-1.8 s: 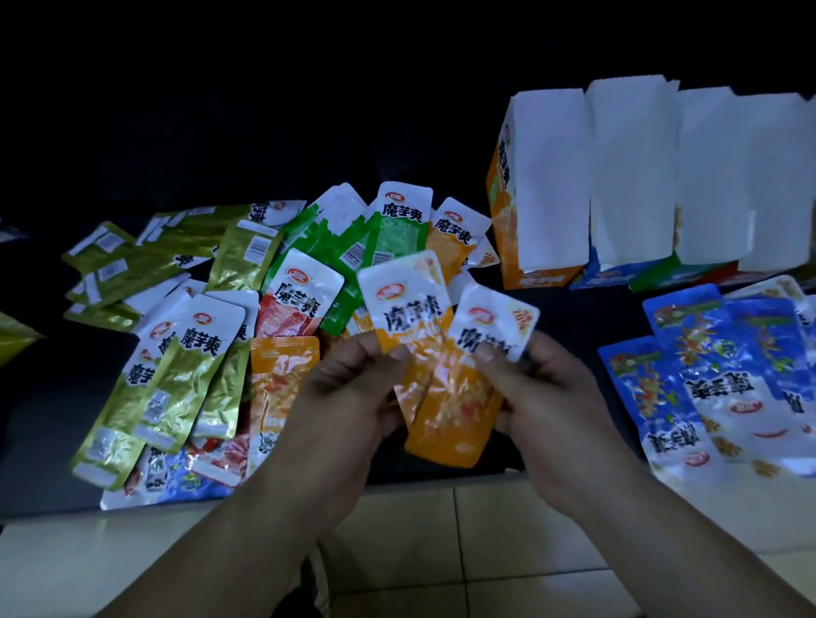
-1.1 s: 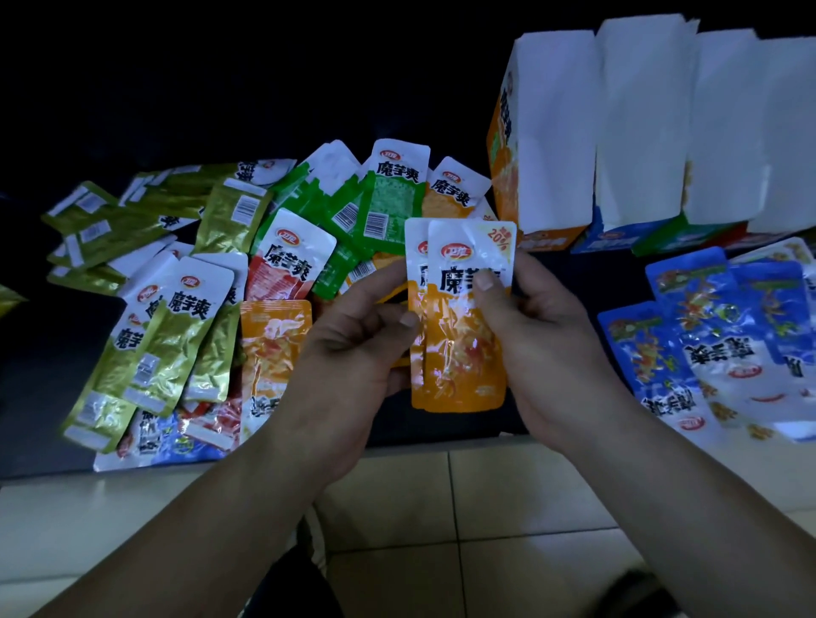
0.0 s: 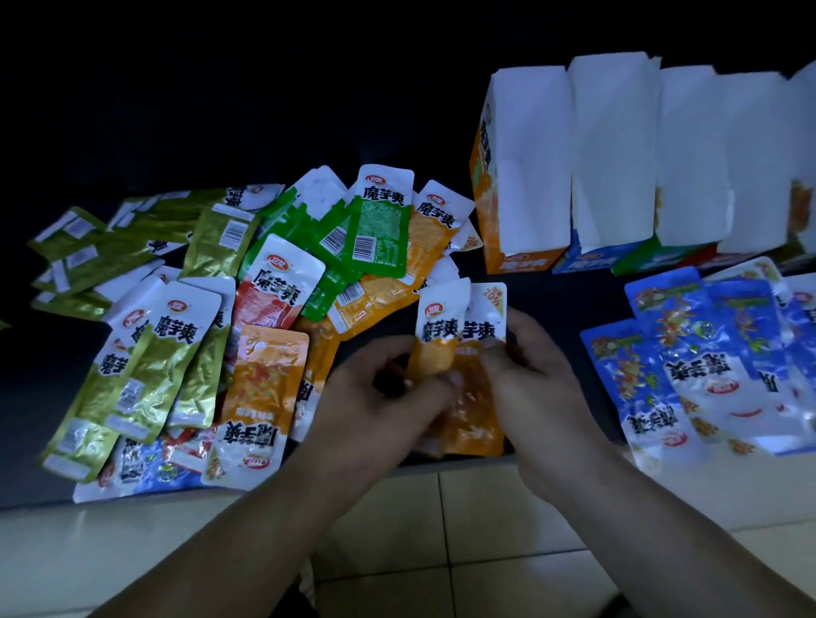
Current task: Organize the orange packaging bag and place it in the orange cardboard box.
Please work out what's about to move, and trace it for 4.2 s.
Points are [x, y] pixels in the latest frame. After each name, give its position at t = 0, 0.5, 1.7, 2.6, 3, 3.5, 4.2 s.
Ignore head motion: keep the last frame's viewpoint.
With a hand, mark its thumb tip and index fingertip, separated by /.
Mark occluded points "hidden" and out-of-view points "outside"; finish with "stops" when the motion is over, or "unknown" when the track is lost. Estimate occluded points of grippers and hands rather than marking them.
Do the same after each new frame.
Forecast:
stack of orange snack packets: [469, 370] [498, 374] [556, 378] [472, 342] [468, 349] [490, 354] [464, 354]
orange snack packet: [431, 229] [431, 229] [431, 229] [431, 229] [423, 241] [383, 280] [425, 393]
left hand: [459, 381]/[433, 348] [482, 381]/[472, 335] [558, 379]/[562, 335] [331, 306]/[322, 298] [416, 310]/[410, 255] [355, 270]/[371, 283] [401, 347]/[411, 339]
right hand: [490, 334]/[476, 305] [540, 333]/[514, 324] [565, 370]/[565, 344] [485, 342]/[502, 275] [476, 340]/[493, 286] [484, 358]/[509, 294] [461, 359]/[490, 287]

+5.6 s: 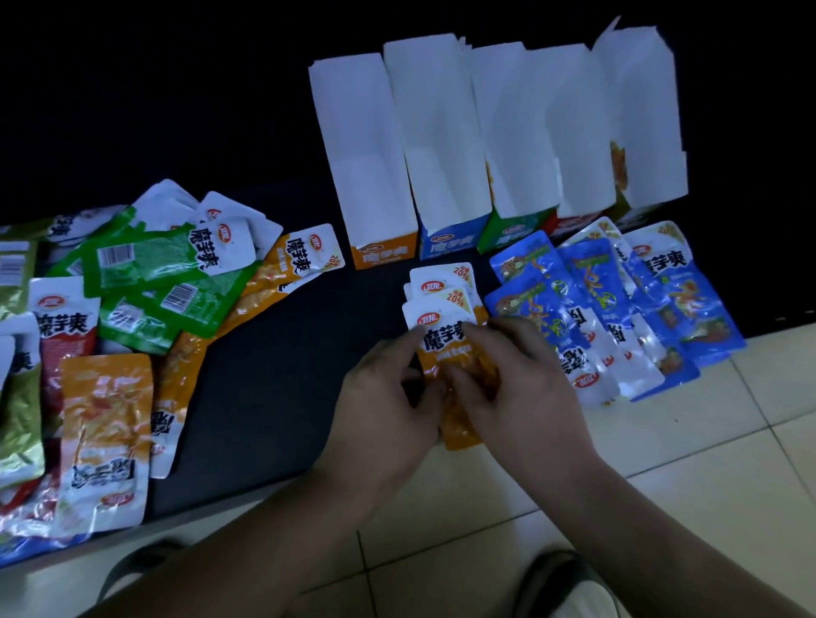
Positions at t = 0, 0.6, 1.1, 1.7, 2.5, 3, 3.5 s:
stack of orange snack packets: [450, 357] [473, 342] stops
bunch of orange snack packets: [278, 278] [287, 259] [254, 359] [246, 369] [220, 384] [252, 415] [288, 380]
orange snack packet: [105, 441] [105, 441] [105, 441] [105, 441] [105, 441] [105, 441] [205, 392]
left hand: [439, 379]/[431, 319] [305, 334]/[285, 282] [224, 390]/[254, 362] [266, 386]/[219, 350] [235, 391]/[202, 360] [133, 431]/[127, 386] [188, 445]/[194, 392]
right hand: [459, 369]/[470, 324] [352, 354]/[346, 315] [297, 363]/[295, 310] [283, 394]/[286, 401] [257, 389]/[271, 359] [230, 394]/[272, 308] [284, 371]/[292, 289]

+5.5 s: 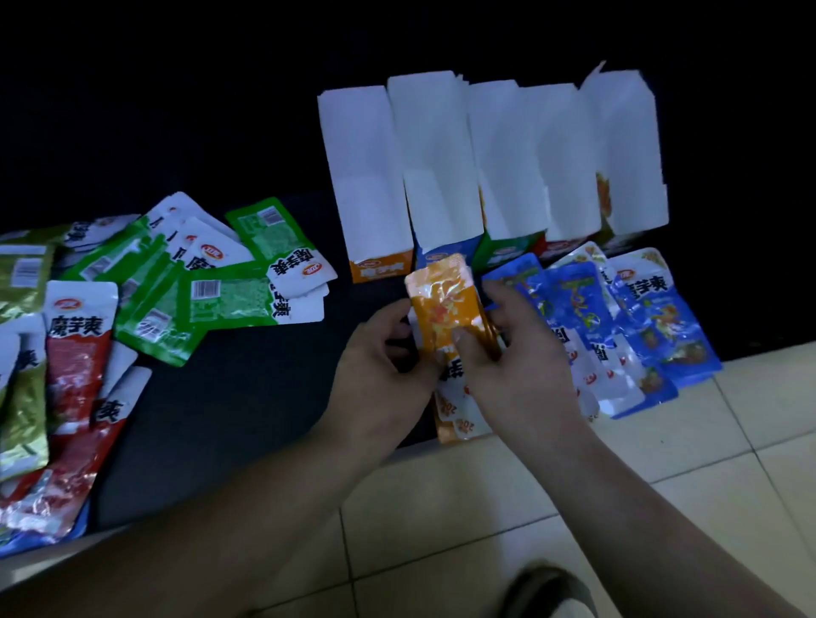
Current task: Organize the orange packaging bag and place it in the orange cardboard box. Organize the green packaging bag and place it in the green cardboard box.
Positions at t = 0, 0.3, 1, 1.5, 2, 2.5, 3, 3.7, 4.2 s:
bunch of orange snack packets: [450, 334] [437, 341] [445, 337] [430, 338] [459, 349] stops
stack of green snack packets: [282, 246] [282, 246] [282, 246] [282, 246] [282, 246] [282, 246] [282, 246] [235, 279] [244, 311]
red snack packet: [77, 354] [77, 354] [77, 354] [77, 354] [77, 354] [77, 354] [77, 354] outside outside
gold snack packet: outside outside outside outside outside outside [10, 395] outside outside
left hand: [439, 357]/[435, 316] [423, 361]/[416, 318] [428, 382]/[435, 341] [386, 390]/[395, 359] [178, 459]/[189, 408] [38, 490]/outside outside [89, 449]/[62, 384] [233, 352]/[193, 285]
right hand: [459, 329]/[476, 284] [437, 343]/[469, 307] [446, 371]/[451, 338] [422, 368]/[423, 343] [193, 407]/[185, 369] [34, 433]/[67, 346] [33, 417]/[65, 335] [133, 416]/[134, 344] [256, 362]/[230, 336]

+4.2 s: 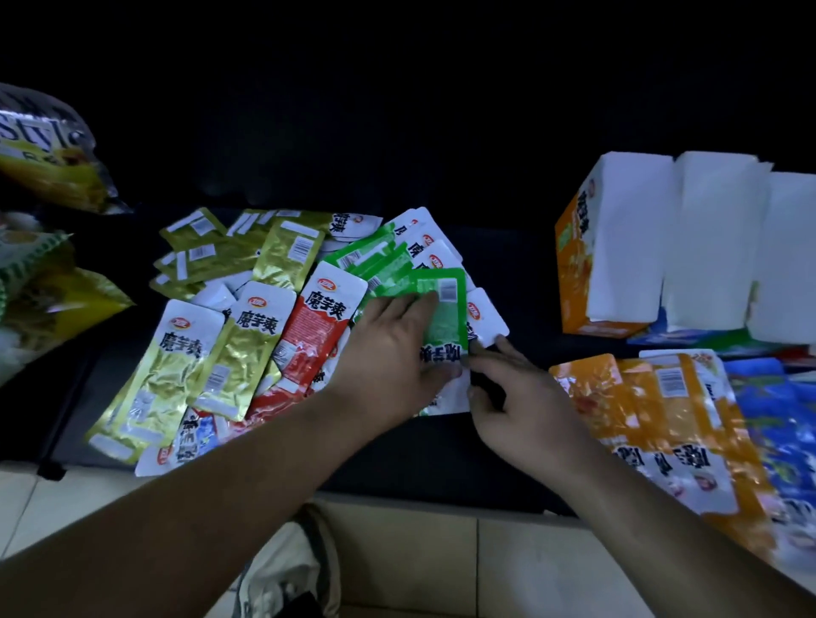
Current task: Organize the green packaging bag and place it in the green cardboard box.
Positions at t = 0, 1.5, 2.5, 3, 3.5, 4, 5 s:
stack of green snack packets: [441, 325] [359, 306] [505, 372] [491, 371] [485, 373] [492, 422] [479, 422]
green snack packet: hidden [456, 315] [438, 324] [444, 381] [432, 356] [448, 413] hidden
left hand: [449, 367]/[426, 296] [408, 349]/[386, 323] [432, 363]/[429, 310] [450, 395]/[438, 333] [426, 364]/[407, 323] [425, 409]/[417, 364] [378, 337]/[373, 276]
right hand: [473, 386]/[451, 353] [434, 382]/[445, 376] [502, 357]/[541, 301] [496, 356]/[530, 306] [485, 386]/[501, 329] [486, 418]/[535, 341] [437, 357]/[441, 340]

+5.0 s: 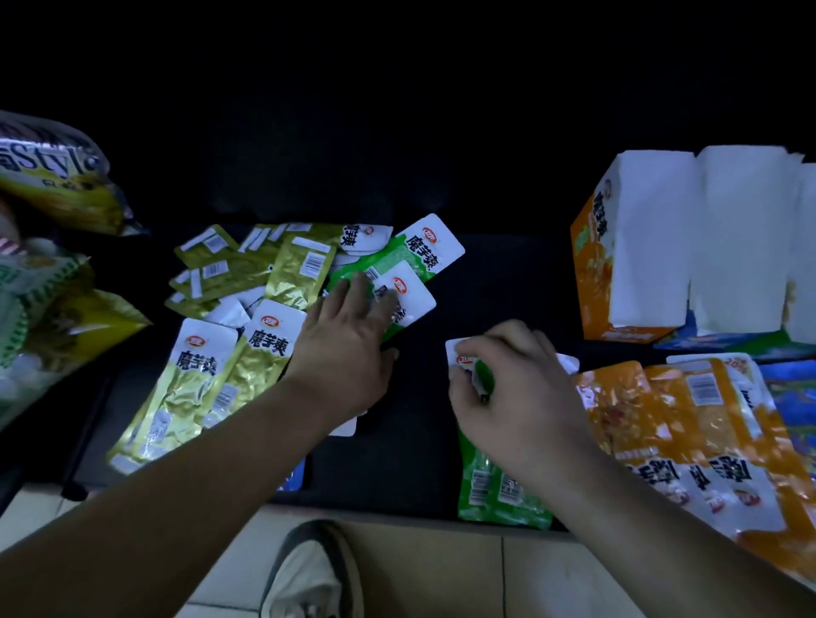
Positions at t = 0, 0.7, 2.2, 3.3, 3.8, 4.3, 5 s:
stack of green snack packets: [504, 440] [514, 430] [527, 400] stops
red snack packet: [329, 349] [329, 349] [385, 437] [386, 443] [402, 467] stops
red snack packet: hidden hidden [281, 408] [304, 432] [338, 413] [356, 448] [351, 445]
left hand: [394, 349]/[387, 287] [394, 410]/[388, 367] [291, 432]/[300, 357] [318, 444]/[339, 386] [358, 387]/[361, 350] [341, 441]/[342, 413] [226, 405]/[196, 349]
right hand: [456, 370]/[459, 352] [502, 415]/[505, 348] [390, 445]/[385, 410] [368, 417]/[366, 366] [373, 373]/[379, 377] [368, 432]/[373, 400] [304, 421]/[297, 373]

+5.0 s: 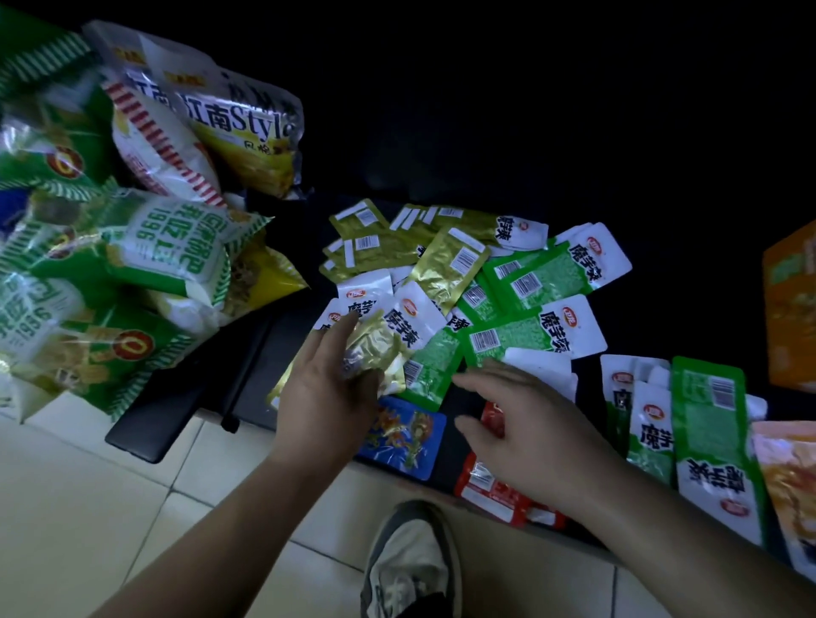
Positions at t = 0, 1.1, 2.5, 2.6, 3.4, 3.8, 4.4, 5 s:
bunch of green snack packets: [532, 335] [532, 335] [642, 362] [653, 371] [655, 364] [618, 384] [646, 365] [740, 394]
green snack packet: [565, 269] [565, 269] [565, 269] [583, 261] [558, 280] [625, 334] hidden hidden
green snack packet: hidden hidden hidden hidden hidden [525, 306] [527, 298] [649, 339]
gold snack packet: [389, 334] [428, 290] [472, 316] stops
left hand: [372, 375]/[354, 317] [480, 338]/[475, 276] [590, 318]/[610, 312] [559, 294]/[556, 257] [487, 280]/[497, 282] [568, 351]/[583, 316] [537, 327]/[501, 302] [613, 335]/[636, 351]
right hand: [458, 408]/[450, 359] [577, 360]/[568, 329] [645, 316]/[663, 281] [655, 322]/[691, 278] [678, 331]/[719, 262] [676, 315]/[693, 254] [665, 351]/[703, 270] [773, 372]/outside

